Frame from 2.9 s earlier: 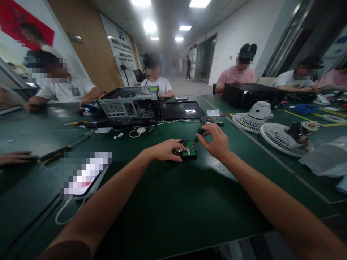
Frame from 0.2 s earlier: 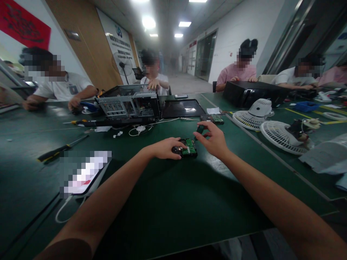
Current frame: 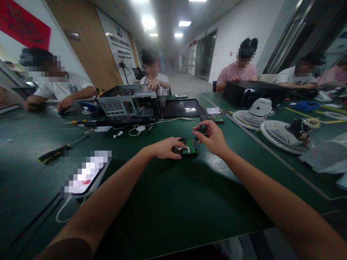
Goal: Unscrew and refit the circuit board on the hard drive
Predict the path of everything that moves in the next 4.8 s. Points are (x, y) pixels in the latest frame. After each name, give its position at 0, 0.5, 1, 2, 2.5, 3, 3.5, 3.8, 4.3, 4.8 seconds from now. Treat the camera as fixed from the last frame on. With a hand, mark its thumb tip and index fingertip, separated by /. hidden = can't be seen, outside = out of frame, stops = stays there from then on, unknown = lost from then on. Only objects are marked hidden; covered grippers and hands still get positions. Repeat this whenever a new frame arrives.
right hand: (196, 133)/(199, 125) (202, 126)/(199, 126) (204, 124)/(198, 127) (204, 123)/(198, 126) (205, 124)/(198, 127) stops

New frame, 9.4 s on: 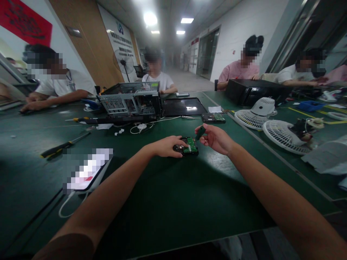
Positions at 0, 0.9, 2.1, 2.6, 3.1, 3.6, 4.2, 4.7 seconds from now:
hard drive with green circuit board: (187, 147) (186, 146) (186, 147) (187, 146) (187, 145) (184, 146) (179, 152) (179, 153)
green-handled screwdriver: (200, 134) (199, 131) (201, 130) (220, 121) (230, 132) (227, 132) (198, 141) (195, 145)
left hand: (181, 157)/(189, 146) (181, 157)/(188, 146) (182, 157)/(188, 146) (182, 156)/(188, 145) (184, 156)/(189, 145) (186, 157)/(188, 145) (181, 139)/(176, 136) (181, 138)/(178, 139)
right hand: (203, 124)/(197, 129) (198, 133)/(199, 128) (196, 135)/(198, 124) (217, 123)/(218, 118) (229, 131)/(229, 131) (226, 132)/(227, 132) (196, 142)/(195, 142) (195, 147)/(192, 145)

